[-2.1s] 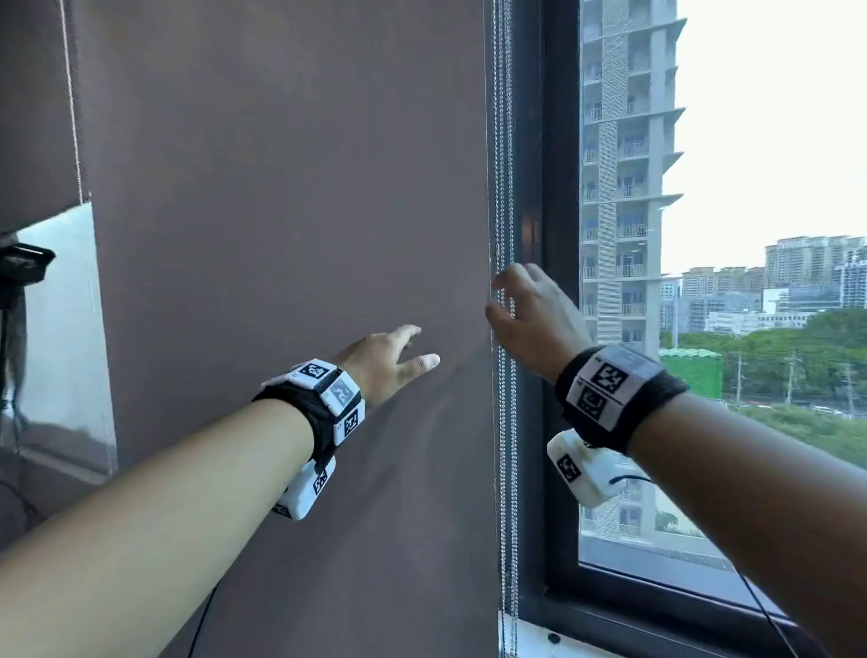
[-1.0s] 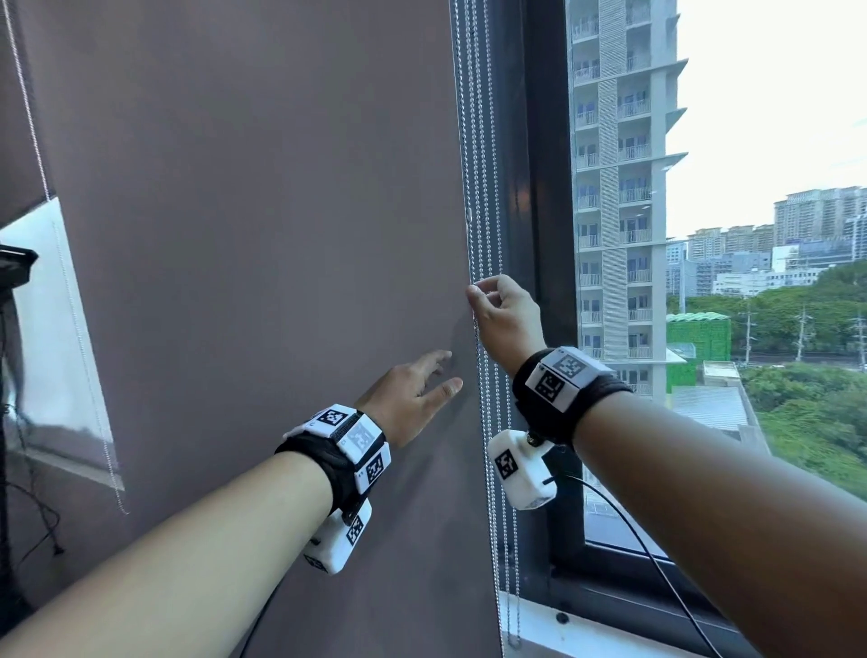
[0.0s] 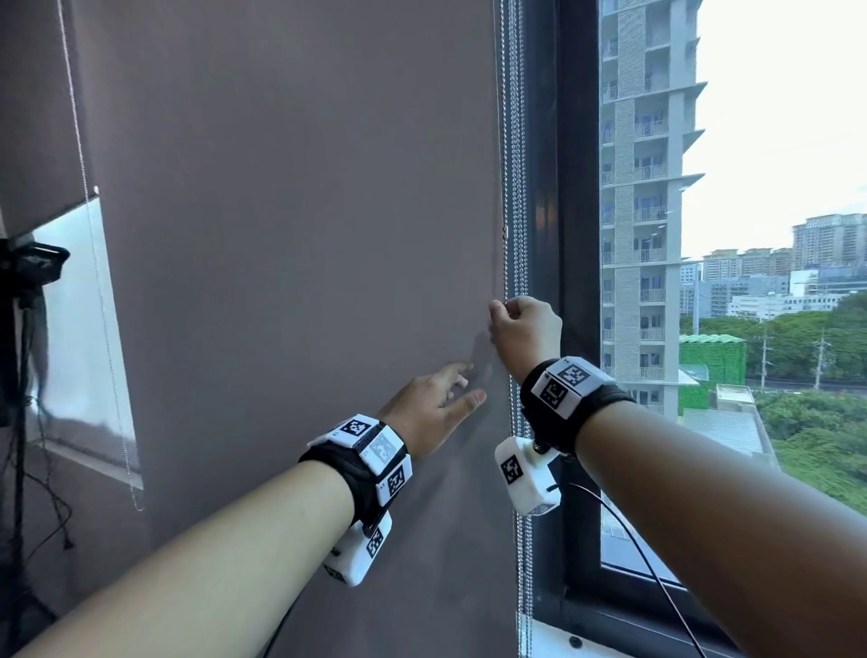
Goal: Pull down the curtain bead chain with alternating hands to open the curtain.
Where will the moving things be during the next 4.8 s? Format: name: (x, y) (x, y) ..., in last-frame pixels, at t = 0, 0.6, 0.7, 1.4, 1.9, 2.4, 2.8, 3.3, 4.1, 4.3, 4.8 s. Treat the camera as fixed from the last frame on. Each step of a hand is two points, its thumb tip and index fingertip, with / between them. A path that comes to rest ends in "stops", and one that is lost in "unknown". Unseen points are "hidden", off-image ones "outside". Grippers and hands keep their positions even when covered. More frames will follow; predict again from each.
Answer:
metal bead chain loop: (508, 305) (517, 310) (520, 310) (520, 342) (514, 390) (509, 405) (518, 390) (520, 388) (514, 391) (512, 405) (511, 399)
gray roller blind: (309, 312) (309, 312) (303, 320) (307, 341) (313, 345) (319, 364) (323, 359) (326, 351) (321, 333) (319, 340) (321, 331)
left hand: (481, 389)/(474, 364) (490, 353)/(501, 353) (493, 348)/(507, 347) (514, 333)/(537, 352) (505, 428)/(517, 449) (510, 499)/(521, 515) (499, 467)/(527, 481) (506, 367)/(536, 379) (507, 466)/(521, 459) (508, 460)/(518, 466) (490, 434)/(518, 441)
right hand: (496, 298)/(494, 317) (511, 307)/(523, 350) (518, 312)/(526, 355) (517, 407)/(524, 448) (530, 418)/(504, 409) (509, 334)/(519, 371) (515, 375)/(525, 418) (514, 429)/(517, 471) (511, 337)/(486, 355) (499, 317)/(512, 355) (510, 373)/(522, 427)

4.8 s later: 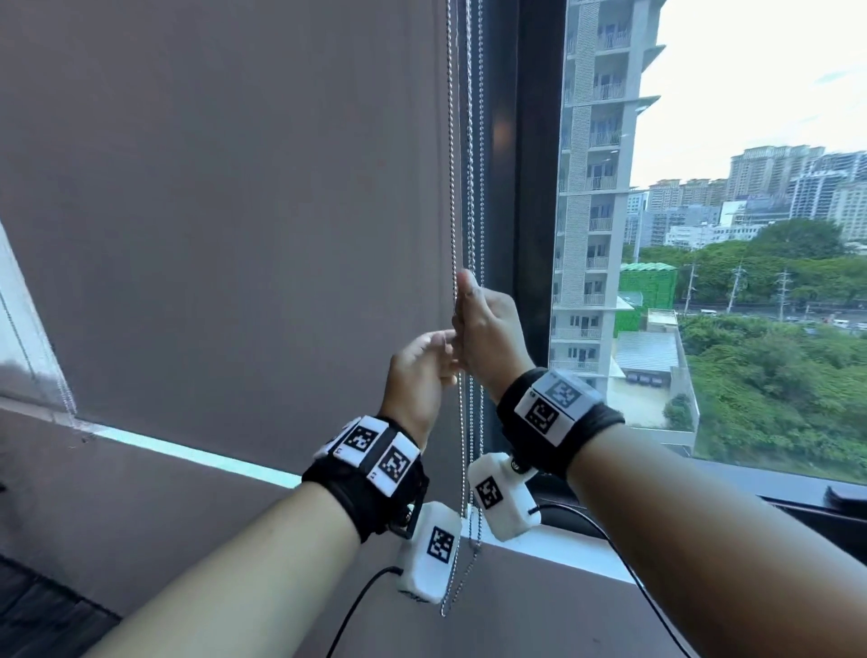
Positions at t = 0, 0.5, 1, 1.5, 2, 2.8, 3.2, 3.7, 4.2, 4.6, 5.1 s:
metal bead chain loop: (461, 298) (473, 294) (471, 294) (461, 296) (462, 304) (481, 282) (471, 287) (454, 303) (462, 305) (475, 286) (475, 284)
gray roller blind: (241, 228) (245, 219) (242, 212) (234, 197) (232, 192) (238, 177) (232, 155) (222, 146) (219, 145) (218, 133) (230, 125)
left hand: (439, 338)/(468, 343) (457, 245)/(491, 260) (456, 304)/(477, 321) (453, 370)/(468, 375) (454, 354)/(483, 370) (474, 223)/(507, 238) (460, 306)/(477, 319) (456, 360)/(468, 361) (462, 338)/(481, 351) (443, 234)/(486, 254) (462, 243)/(476, 253)
right hand: (460, 272)/(472, 327) (461, 324)/(478, 373) (451, 381)/(462, 409) (460, 223)/(438, 248) (463, 223)/(483, 256) (469, 318)/(480, 363) (478, 411)/(460, 411) (463, 211)/(438, 238) (465, 229)/(470, 268) (469, 286)/(461, 327) (458, 358)/(456, 378)

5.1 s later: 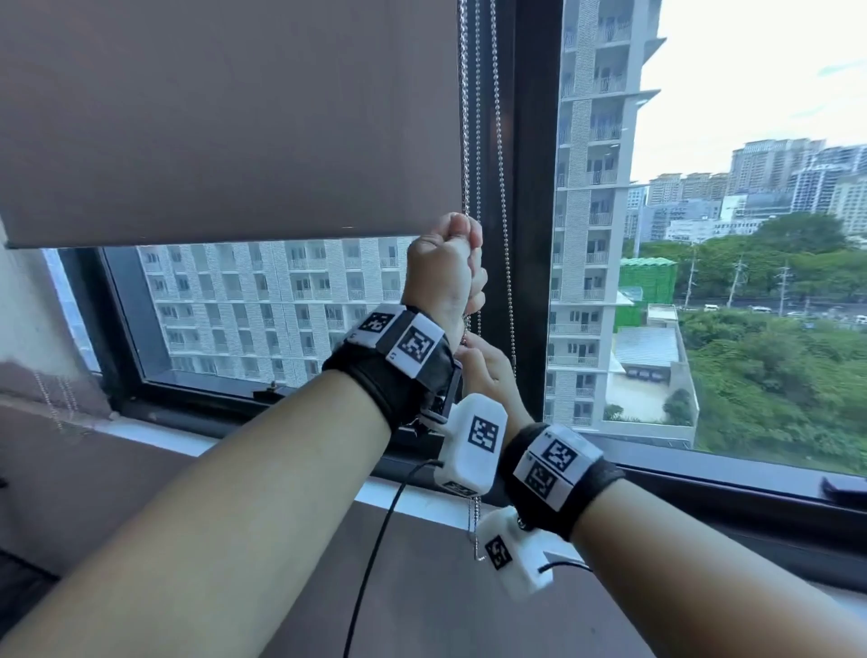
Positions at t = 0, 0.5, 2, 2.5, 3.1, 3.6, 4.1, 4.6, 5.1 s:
metal bead chain loop: (473, 278) (462, 285) (484, 266) (470, 283) (463, 300) (472, 289) (476, 292) (455, 304) (463, 307)
gray roller blind: (228, 119) (206, 95) (221, 35) (187, 10) (62, 9) outside hidden hidden hidden
left hand: (460, 237)/(474, 246) (461, 318)/(469, 316) (484, 248)/(505, 264) (464, 293)/(476, 299) (472, 373)/(481, 381) (449, 285)/(483, 309) (468, 279)/(489, 288) (457, 327)/(472, 333) (457, 349)/(479, 360)
right hand: (457, 352)/(455, 372) (476, 212)/(446, 222) (482, 339)/(485, 380) (494, 289)/(471, 289) (455, 196)/(461, 233) (473, 261)/(470, 302) (463, 355)/(467, 391) (464, 248)/(445, 244) (458, 221)/(464, 260)

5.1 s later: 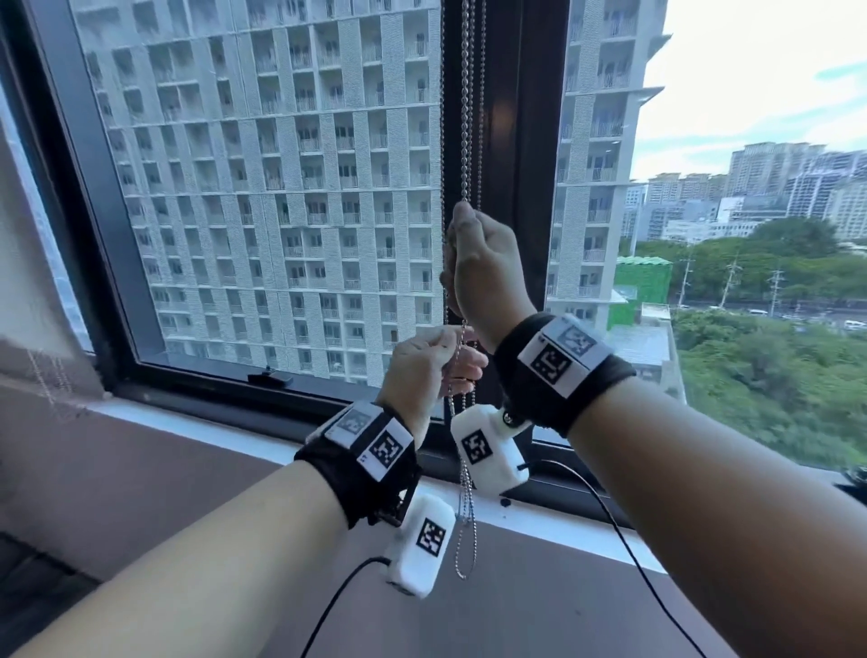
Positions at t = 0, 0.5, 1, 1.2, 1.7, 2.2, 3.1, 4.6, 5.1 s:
metal bead chain loop: (461, 292) (469, 291) (473, 290) (467, 284) (460, 286) (467, 289) (468, 279) (485, 254) (486, 223)
left hand: (454, 334)/(474, 345) (460, 241)/(494, 255) (468, 272)/(487, 279) (464, 292)/(480, 302) (468, 354)/(488, 368) (438, 279)/(472, 294) (460, 280)/(478, 282) (474, 244)/(496, 257) (490, 118)/(515, 143)
right hand: (459, 206)/(463, 245) (465, 319)/(469, 363) (490, 330)/(462, 331) (491, 253)/(461, 257) (459, 198)/(454, 233) (469, 234)/(465, 276) (482, 324)/(458, 333) (493, 191)/(492, 232) (488, 189)/(486, 232)

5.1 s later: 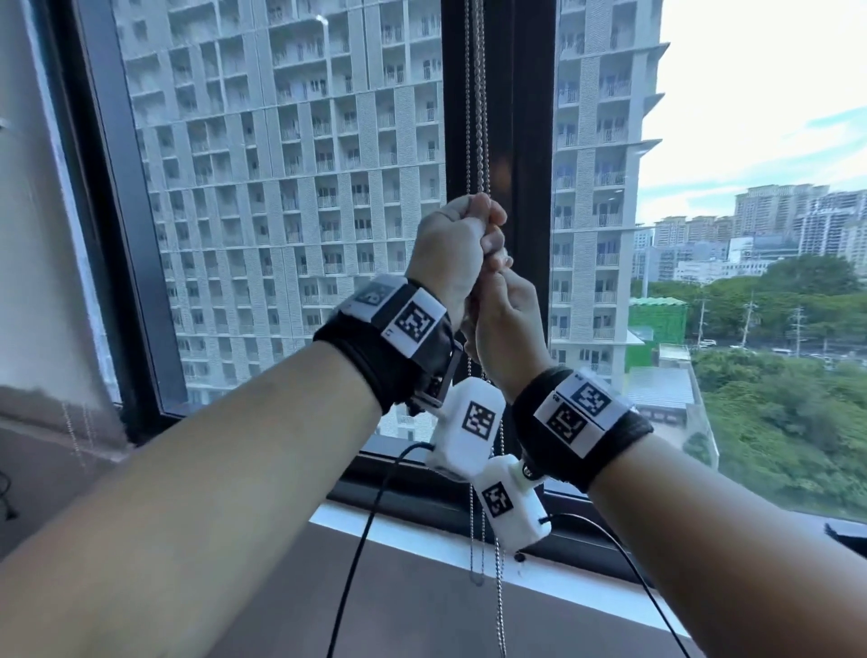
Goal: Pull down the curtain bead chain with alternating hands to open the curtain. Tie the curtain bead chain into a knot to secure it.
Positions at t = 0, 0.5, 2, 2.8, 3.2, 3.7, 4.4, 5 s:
metal bead chain loop: (482, 292) (478, 275) (475, 257) (465, 295) (459, 307) (483, 271) (467, 268) (475, 268)
left hand: (482, 207)/(503, 228) (478, 231)/(499, 230) (472, 248)/(479, 248) (463, 268)/(468, 266) (451, 269)/(471, 278) (471, 281)/(462, 251) (461, 268)/(462, 280) (465, 268)/(475, 284)
right hand: (483, 262)/(482, 299) (481, 265)/(482, 305) (487, 297)/(501, 269) (471, 310)/(463, 327) (485, 294)/(501, 313) (483, 264)/(458, 265) (463, 269)/(460, 286) (470, 266)/(478, 284)

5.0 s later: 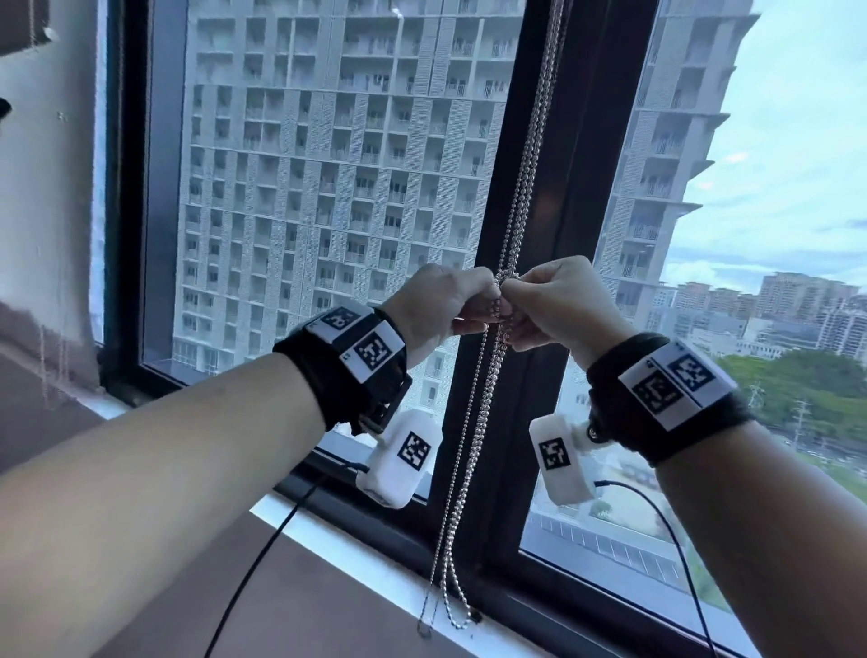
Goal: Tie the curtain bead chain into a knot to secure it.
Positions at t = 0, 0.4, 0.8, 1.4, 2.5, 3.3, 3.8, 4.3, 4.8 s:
metal bead chain loop: (505, 292) (510, 293) (505, 297) (515, 281) (506, 328) (533, 293) (521, 283) (510, 270) (508, 282)
left hand: (494, 290)/(501, 311) (503, 298)/(506, 319) (489, 279)/(489, 306) (438, 332)/(425, 333) (508, 364)/(520, 384) (502, 265)/(518, 283) (544, 250)/(543, 267) (496, 282)/(493, 271) (508, 296)/(492, 274)
right hand: (499, 288)/(503, 310) (505, 294)/(515, 317) (493, 294)/(516, 321) (527, 293)/(530, 306) (505, 265)/(496, 284) (529, 275)/(520, 292) (520, 278)/(505, 292) (516, 269)/(512, 280) (498, 282)/(501, 276)

